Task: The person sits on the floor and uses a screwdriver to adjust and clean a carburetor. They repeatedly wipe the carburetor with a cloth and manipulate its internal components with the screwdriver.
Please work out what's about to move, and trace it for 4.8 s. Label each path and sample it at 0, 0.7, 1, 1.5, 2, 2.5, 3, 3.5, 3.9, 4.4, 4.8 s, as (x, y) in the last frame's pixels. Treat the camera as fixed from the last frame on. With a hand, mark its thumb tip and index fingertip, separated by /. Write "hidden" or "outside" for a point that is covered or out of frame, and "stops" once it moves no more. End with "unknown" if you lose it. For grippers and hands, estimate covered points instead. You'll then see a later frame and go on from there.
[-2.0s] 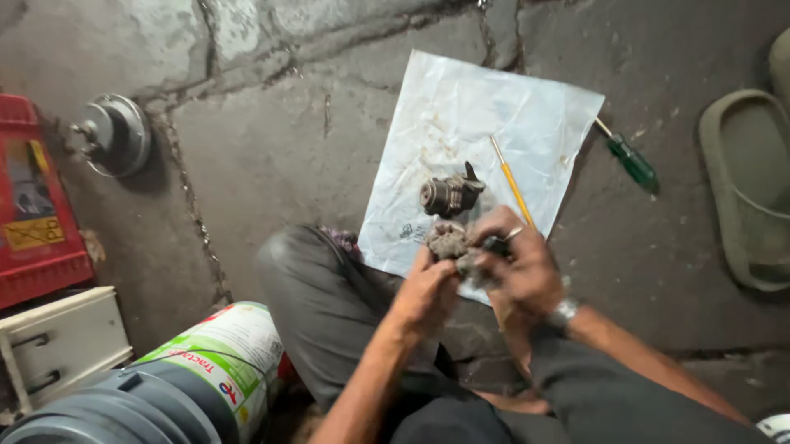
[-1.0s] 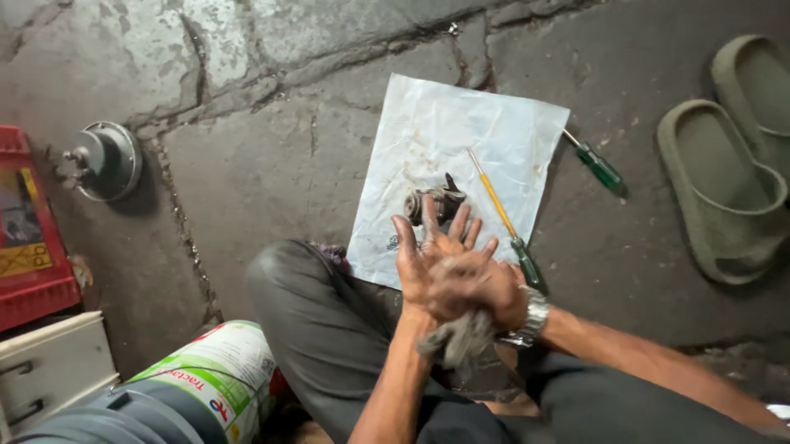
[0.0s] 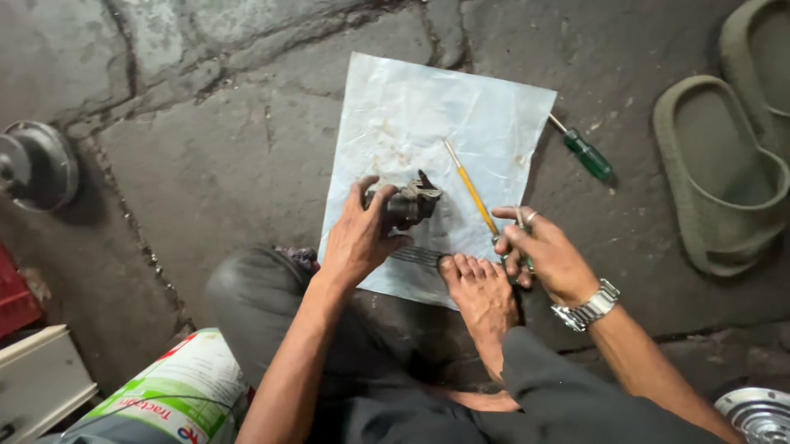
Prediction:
metal carburetor: (405, 205) (406, 202) (409, 188) (421, 191) (426, 192) (430, 200) (428, 197) (429, 196) (422, 200) stops
small green-handled screwdriver: (525, 244) (490, 245) (482, 225) (463, 184) (457, 190) (455, 188) (460, 192) (486, 179) (482, 188) (486, 199) (489, 203)
dirty grey and purple rag: (375, 212) (380, 246) (375, 215) (398, 210) (403, 213) (409, 217) (406, 214) (403, 213) (392, 214) stops
left hand: (400, 231)/(385, 194) (372, 204)/(379, 231) (401, 211)/(369, 176) (424, 217)/(408, 168) (423, 221)/(413, 169) (429, 226)/(420, 175) (424, 221)/(414, 173) (425, 224)/(417, 172) (419, 230)/(417, 176) stops
right hand: (510, 230)/(496, 217) (476, 245)/(473, 232) (470, 231)/(469, 214) (453, 188)/(450, 175) (457, 200)/(447, 183) (460, 198)/(452, 181) (464, 197)/(456, 183) (476, 186)/(468, 182) (471, 195)/(465, 189) (476, 205)/(469, 200) (482, 210)/(475, 204)

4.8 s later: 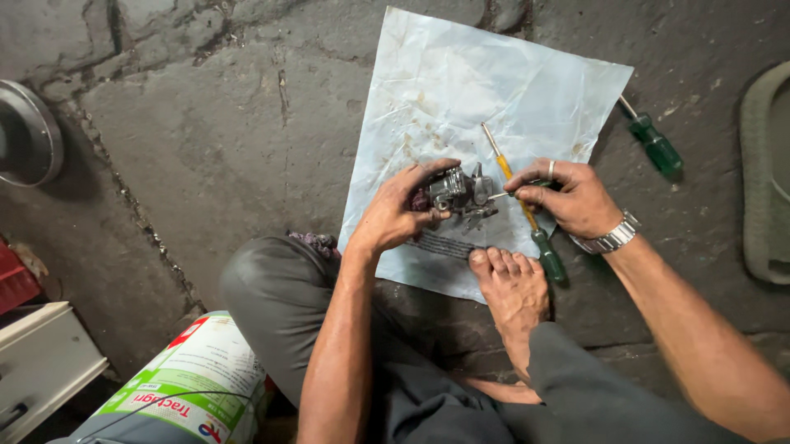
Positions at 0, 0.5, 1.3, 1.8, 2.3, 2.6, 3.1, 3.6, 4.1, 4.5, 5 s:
small green-handled screwdriver: (528, 187) (528, 197) (522, 198) (514, 198) (514, 195) (515, 197) (522, 193) (494, 208) (490, 220) (498, 220) (490, 214)
left hand: (449, 219)/(453, 160) (451, 223)/(453, 163) (451, 222)/(453, 163) (452, 222)/(454, 163) (452, 222)/(454, 163) (453, 221)/(452, 162) (460, 213)/(447, 161) stops
right hand: (520, 195)/(511, 188) (522, 202)/(514, 194) (501, 201)/(508, 195) (491, 203)/(501, 192) (490, 201)/(498, 189) (493, 200)/(497, 190) (505, 191)/(509, 181) (483, 211)/(486, 192) (478, 216)/(481, 200) (485, 213)/(488, 200) (476, 209)/(479, 195)

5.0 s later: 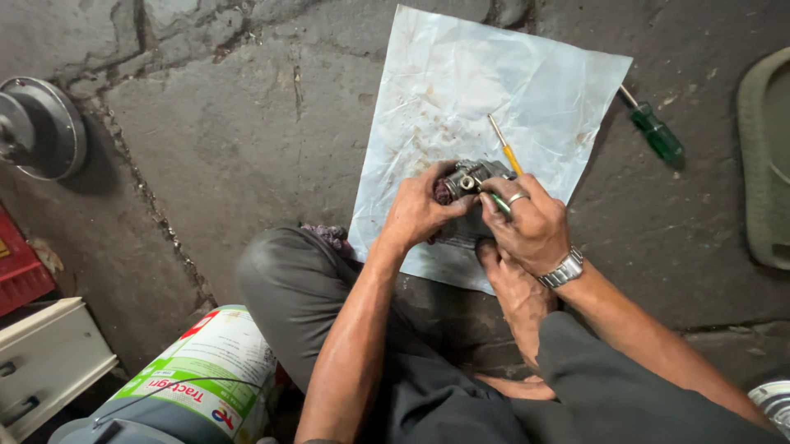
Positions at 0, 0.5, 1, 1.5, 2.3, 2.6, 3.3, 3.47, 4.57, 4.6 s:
metal carburetor: (472, 179) (468, 181) (480, 173) (484, 166) (491, 174) (492, 175) (492, 176) (489, 173) (496, 174) (496, 174)
small green-handled screwdriver: (497, 201) (517, 192) (512, 205) (501, 203) (525, 195) (522, 188) (527, 197) (517, 187) (524, 204) (525, 203)
dirty grey and purple rag: (442, 192) (440, 192) (445, 226) (454, 227) stops
left hand: (471, 203)/(458, 164) (474, 200)/(455, 167) (463, 176)/(447, 188) (467, 172)/(451, 191) (475, 177)/(455, 191) stops
right hand: (484, 197)/(487, 183) (498, 191)/(496, 177) (496, 201)/(506, 188) (492, 196)/(499, 194) (506, 186)/(520, 179) (503, 180)/(515, 173) (509, 192)/(522, 183) (499, 181)/(511, 175) (507, 196)/(517, 188) (507, 195)/(517, 187)

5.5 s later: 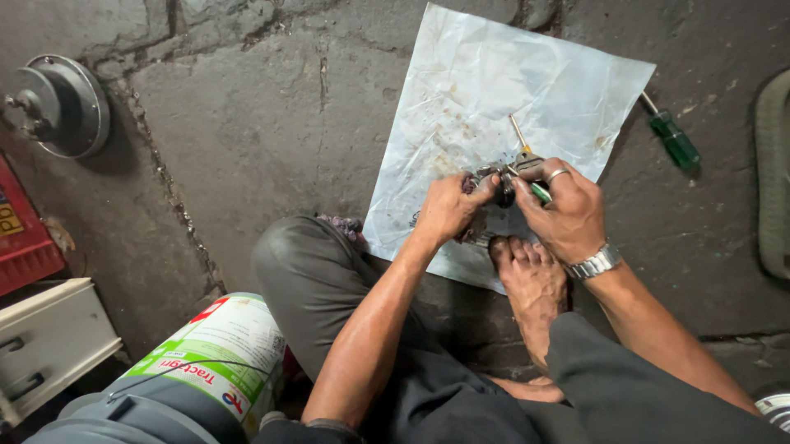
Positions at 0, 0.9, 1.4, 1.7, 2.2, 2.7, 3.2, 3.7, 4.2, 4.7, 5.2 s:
small green-handled screwdriver: (536, 189) (542, 192) (540, 190) (542, 196) (546, 198) (553, 206) (548, 203) (549, 211) (548, 206) stops
dirty grey and purple rag: (472, 227) (472, 227) (472, 227) (473, 227) (472, 228) (472, 224) (466, 221) (469, 220) (468, 219) (470, 221) (471, 184)
left hand: (498, 180)/(469, 196) (499, 179)/(471, 195) (499, 179)/(472, 194) (500, 181)/(470, 197) (499, 179)/(470, 197) (492, 173)/(468, 196) (487, 160)/(466, 203) (484, 159)/(463, 199) (483, 158)/(464, 198) (486, 159)/(465, 197) (495, 172)/(469, 160)
right hand: (518, 183)/(528, 174) (523, 186)/(534, 179) (521, 183)/(532, 177) (523, 188)/(535, 180) (529, 193)/(541, 184) (532, 200)/(546, 192) (530, 198)/(541, 190) (530, 205)/(541, 199) (530, 200)/(541, 193) (534, 205)/(541, 190) (533, 199)/(535, 184)

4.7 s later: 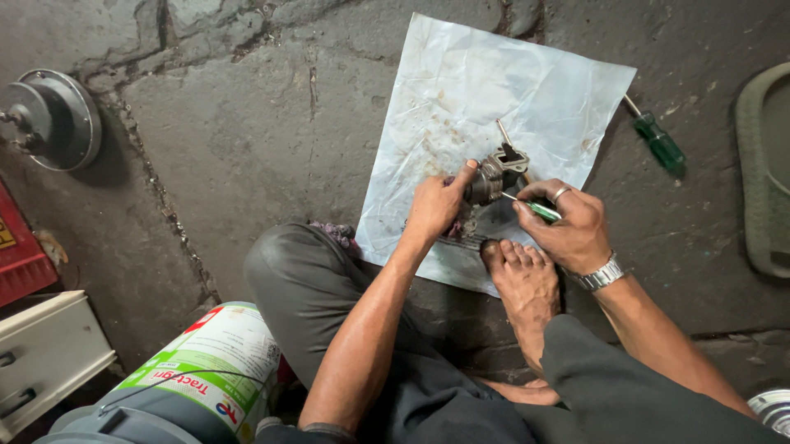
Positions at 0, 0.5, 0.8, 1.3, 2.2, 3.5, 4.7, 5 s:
small green-handled screwdriver: (537, 208) (536, 204) (538, 201) (540, 202) (530, 201) (533, 209) (519, 218) (534, 213)
dirty grey and purple rag: (459, 224) (458, 187) (460, 218) (459, 219) (461, 221) (460, 220) (467, 211) (467, 215)
left hand: (473, 163)/(454, 201) (482, 175)/(456, 164) (485, 176)/(474, 160) (480, 177)/(470, 163) (483, 176)/(472, 161) (481, 176)/(472, 161) (491, 180)/(475, 166) (491, 181)/(474, 167)
right hand: (520, 206)/(526, 192) (518, 200)/(520, 186) (519, 199)/(519, 186) (519, 198)/(516, 192) (509, 193)/(512, 182) (516, 204)/(515, 190) (511, 214)/(508, 199) (519, 208)/(518, 193)

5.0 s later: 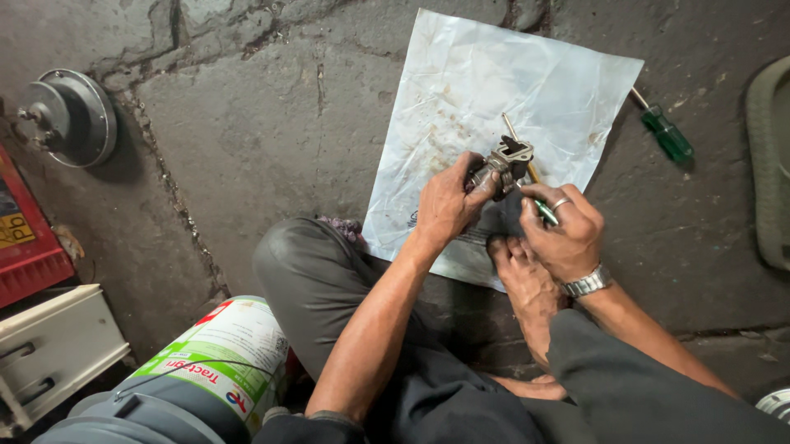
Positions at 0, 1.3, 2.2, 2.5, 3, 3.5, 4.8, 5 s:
small green-handled screwdriver: (541, 207) (558, 197) (548, 204) (547, 206) (543, 208) (541, 213) (539, 217) (537, 218)
left hand: (497, 176)/(481, 162) (496, 175)/(481, 160) (494, 175)/(482, 160) (488, 167)/(477, 160) (475, 158)/(480, 178) (480, 158)/(483, 177) stops
right hand: (526, 202)/(525, 187) (537, 190)/(536, 178) (530, 199)/(531, 186) (529, 202)/(527, 188) (523, 200)/(525, 188) (523, 206)/(523, 195) (519, 209)/(522, 198) (518, 210)/(521, 198)

